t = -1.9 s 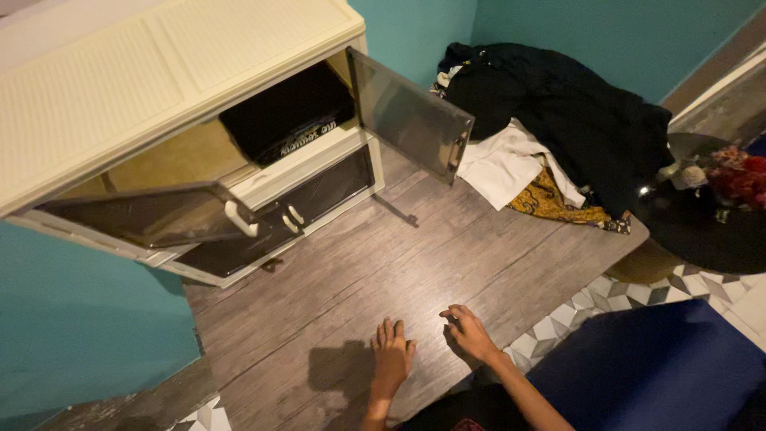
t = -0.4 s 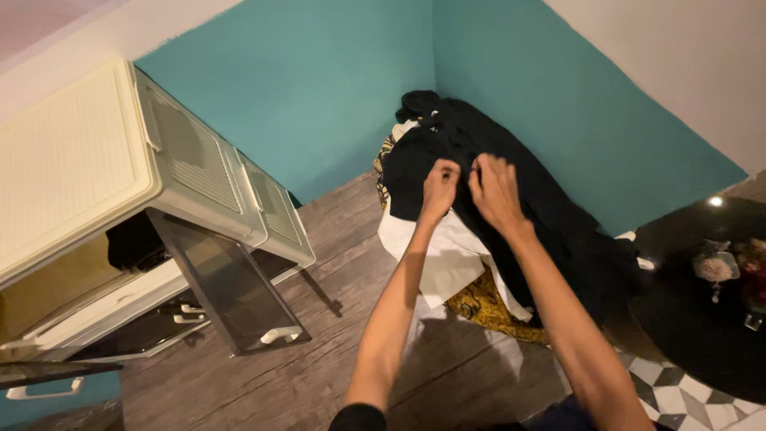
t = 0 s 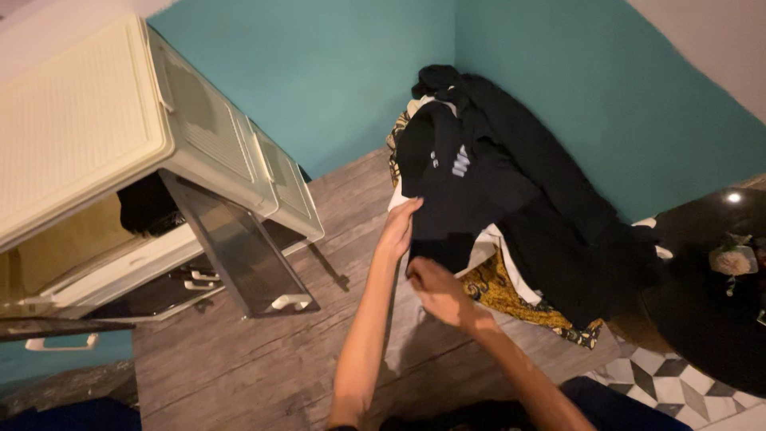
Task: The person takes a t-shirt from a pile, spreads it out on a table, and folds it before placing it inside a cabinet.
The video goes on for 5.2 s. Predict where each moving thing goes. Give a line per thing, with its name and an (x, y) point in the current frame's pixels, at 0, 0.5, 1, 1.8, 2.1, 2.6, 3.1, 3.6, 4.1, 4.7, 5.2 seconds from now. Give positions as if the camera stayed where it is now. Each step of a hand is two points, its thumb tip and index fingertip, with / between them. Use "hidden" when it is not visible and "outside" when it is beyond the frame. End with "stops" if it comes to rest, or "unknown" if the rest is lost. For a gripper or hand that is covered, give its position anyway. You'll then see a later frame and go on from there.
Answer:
black t-shirt with round logo: (479, 204) (476, 208) (463, 256) (420, 343) (414, 383) outside outside outside outside (255, 412) (308, 365)
left hand: (420, 201)/(425, 197) (400, 258)/(410, 255) (350, 312)/(356, 302) (320, 371)/(315, 374) (339, 358)/(345, 357) (276, 410)/(284, 383) outside outside outside (183, 353)/(149, 339) (289, 426)/(263, 406)
right hand: (413, 280)/(415, 279) (477, 229)/(471, 224) (537, 197)/(545, 172) (443, 279)/(446, 265) (358, 364)/(372, 347) (330, 378)/(316, 351) (305, 409)/(313, 408) outside/(233, 408) outside (348, 295)/(351, 273) (386, 395)/(385, 372)

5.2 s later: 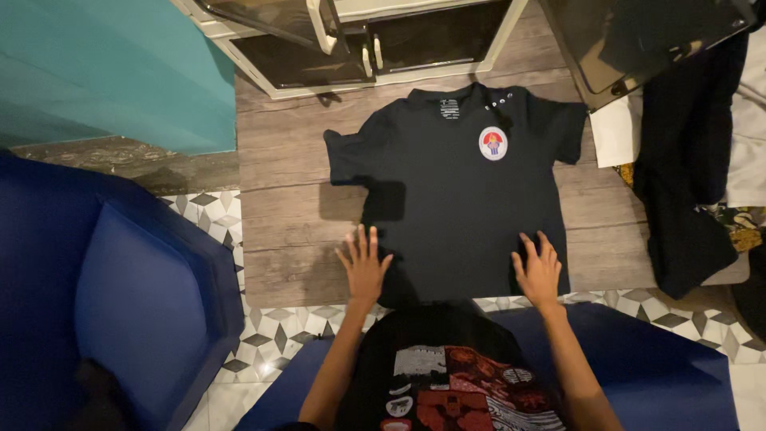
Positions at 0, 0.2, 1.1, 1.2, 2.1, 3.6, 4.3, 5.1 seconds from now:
black t-shirt with round logo: (457, 201) (453, 205) (446, 195) (445, 192) (439, 172) (458, 177) (464, 186) (476, 200)
left hand: (391, 256)/(371, 229) (368, 248)/(356, 230) (362, 159)/(345, 137) (361, 154)/(340, 133) (368, 153)/(355, 135) (373, 251)/(358, 233) (366, 283)/(360, 303) (375, 286)/(369, 284)
right hand: (515, 255)/(524, 235) (523, 261)/(525, 249) (504, 163)/(520, 139) (501, 156)/(520, 132) (497, 130)/(508, 116) (549, 264)/(569, 249) (547, 289)/(551, 290) (574, 293)/(579, 288)

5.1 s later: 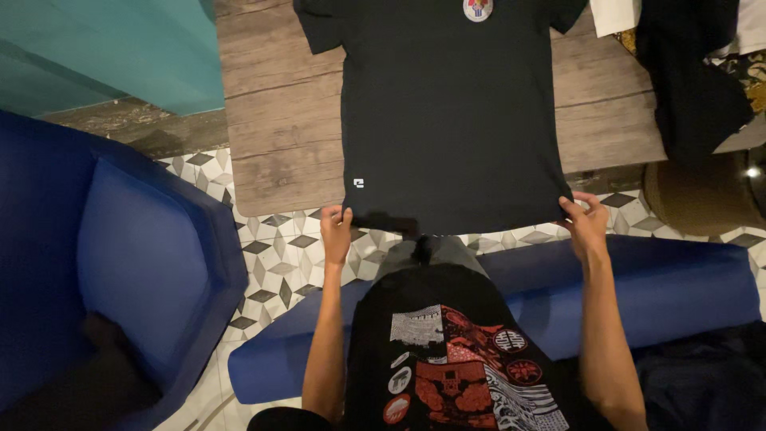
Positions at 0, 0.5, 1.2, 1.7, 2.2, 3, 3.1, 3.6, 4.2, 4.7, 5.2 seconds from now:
black t-shirt with round logo: (449, 102) (454, 101) (436, 60) (437, 61) (440, 62) (436, 83) (436, 84) (438, 99) stops
left hand: (349, 210)/(344, 209) (346, 211)/(353, 204) (320, 114)/(315, 108) (337, 149)/(329, 150) (322, 147)/(320, 146) (330, 185)/(325, 183) (326, 190)/(321, 188) (350, 164)/(347, 163) (378, 121)/(371, 104) (366, 165)/(349, 138) (366, 164)/(347, 139)
right hand: (563, 199)/(569, 194) (571, 206)/(564, 202) (570, 86)/(570, 92) (544, 131)/(549, 128) (574, 133)/(576, 133) (550, 167)/(554, 169) (556, 171)/(557, 172) (534, 154)/(532, 155) (509, 117)/(509, 101) (510, 161)/(530, 134) (512, 160)/(530, 133)

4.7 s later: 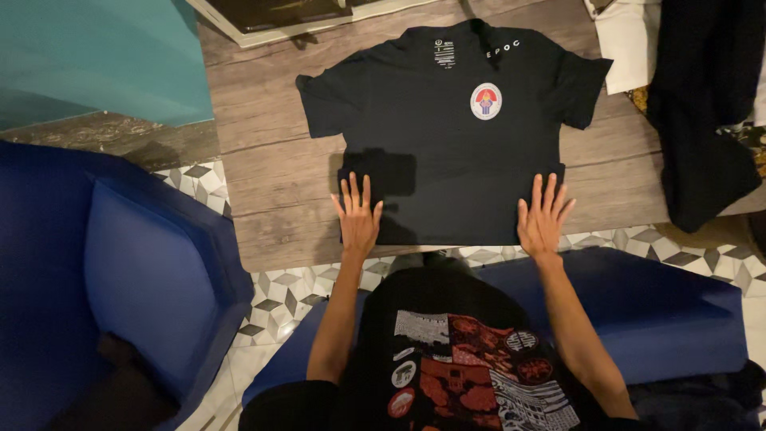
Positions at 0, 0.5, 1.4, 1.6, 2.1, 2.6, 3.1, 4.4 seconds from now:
black t-shirt with round logo: (452, 139) (452, 139) (452, 139) (452, 139) (468, 137) (459, 135) stops
left hand: (381, 201)/(365, 176) (381, 201)/(363, 177) (309, 116)/(299, 103) (306, 91)/(294, 69) (310, 99)/(301, 98) (303, 103)/(301, 97) (321, 127)/(314, 115) (385, 67)/(390, 17)
right hand: (521, 201)/(541, 176) (524, 201)/(541, 175) (457, 109)/(456, 100) (402, 83)/(397, 72) (382, 56)/(383, 51) (380, 69)/(379, 57) (368, 87)/(370, 64) (471, 67)/(484, 21)

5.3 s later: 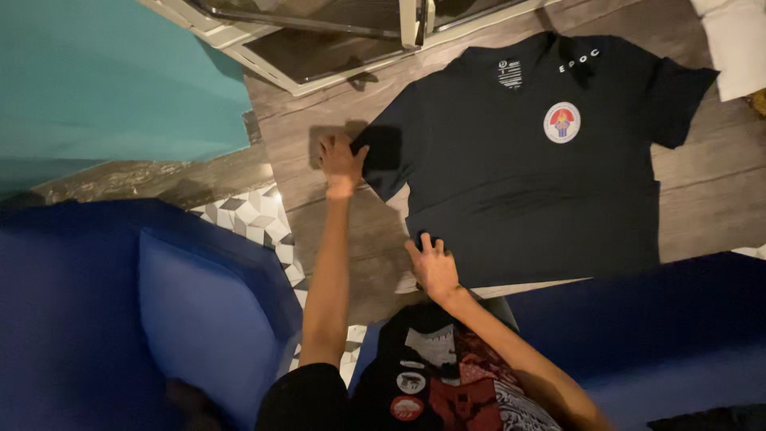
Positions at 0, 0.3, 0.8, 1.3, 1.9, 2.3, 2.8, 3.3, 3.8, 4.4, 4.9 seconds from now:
black t-shirt with round logo: (531, 165) (532, 162) (543, 161) (559, 166) (559, 165) (556, 167) (557, 168) (559, 175) (550, 174) (553, 170) (546, 167)
left hand: (365, 148)/(346, 138) (361, 136)/(348, 135) (424, 82)/(414, 80) (543, 76)/(528, 72) (576, 83)/(563, 78) (539, 154)/(526, 134) (502, 303)/(505, 279) (503, 305)/(506, 291) (522, 271)/(522, 259) (522, 162)/(527, 149) (533, 180)/(534, 163)
right hand: (417, 260)/(409, 241) (416, 254)/(421, 245) (461, 237)/(469, 221) (516, 245)/(523, 208) (536, 253)/(527, 207) (526, 245)/(545, 211) (533, 268)/(552, 235) (548, 258)/(561, 238) (570, 114)/(585, 103) (577, 96)/(583, 89) (540, 81)/(546, 71)

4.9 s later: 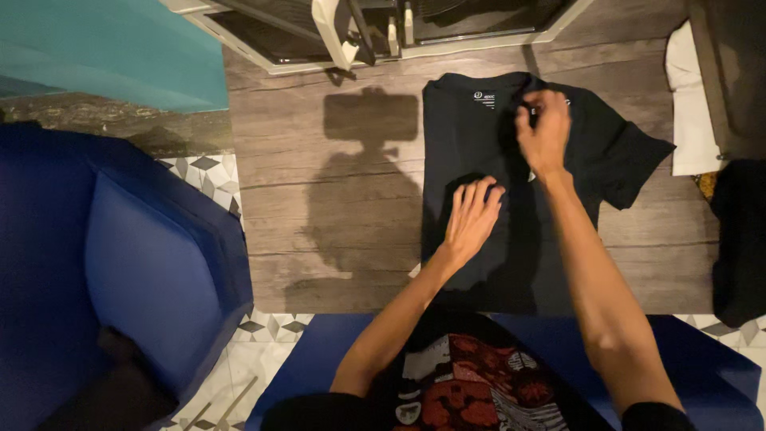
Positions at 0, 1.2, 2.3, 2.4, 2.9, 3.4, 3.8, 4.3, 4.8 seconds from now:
black t-shirt with round logo: (515, 194) (515, 194) (515, 194) (515, 194) (504, 194) (503, 192) (501, 193) stops
left hand: (496, 206)/(499, 190) (459, 280)/(455, 246) (450, 291)/(449, 260) (458, 270)/(458, 249) (485, 184)/(492, 174) (489, 191)/(492, 179) (488, 193)/(493, 183) (436, 179)/(434, 172) (473, 206)/(461, 173)
right hand: (521, 111)/(529, 103) (428, 96)/(425, 78) (434, 126)/(440, 99) (482, 122)/(487, 106) (530, 130)/(542, 131) (529, 135)/(542, 121) (527, 134)/(543, 119) (471, 96)/(476, 89) (465, 145)/(460, 116)

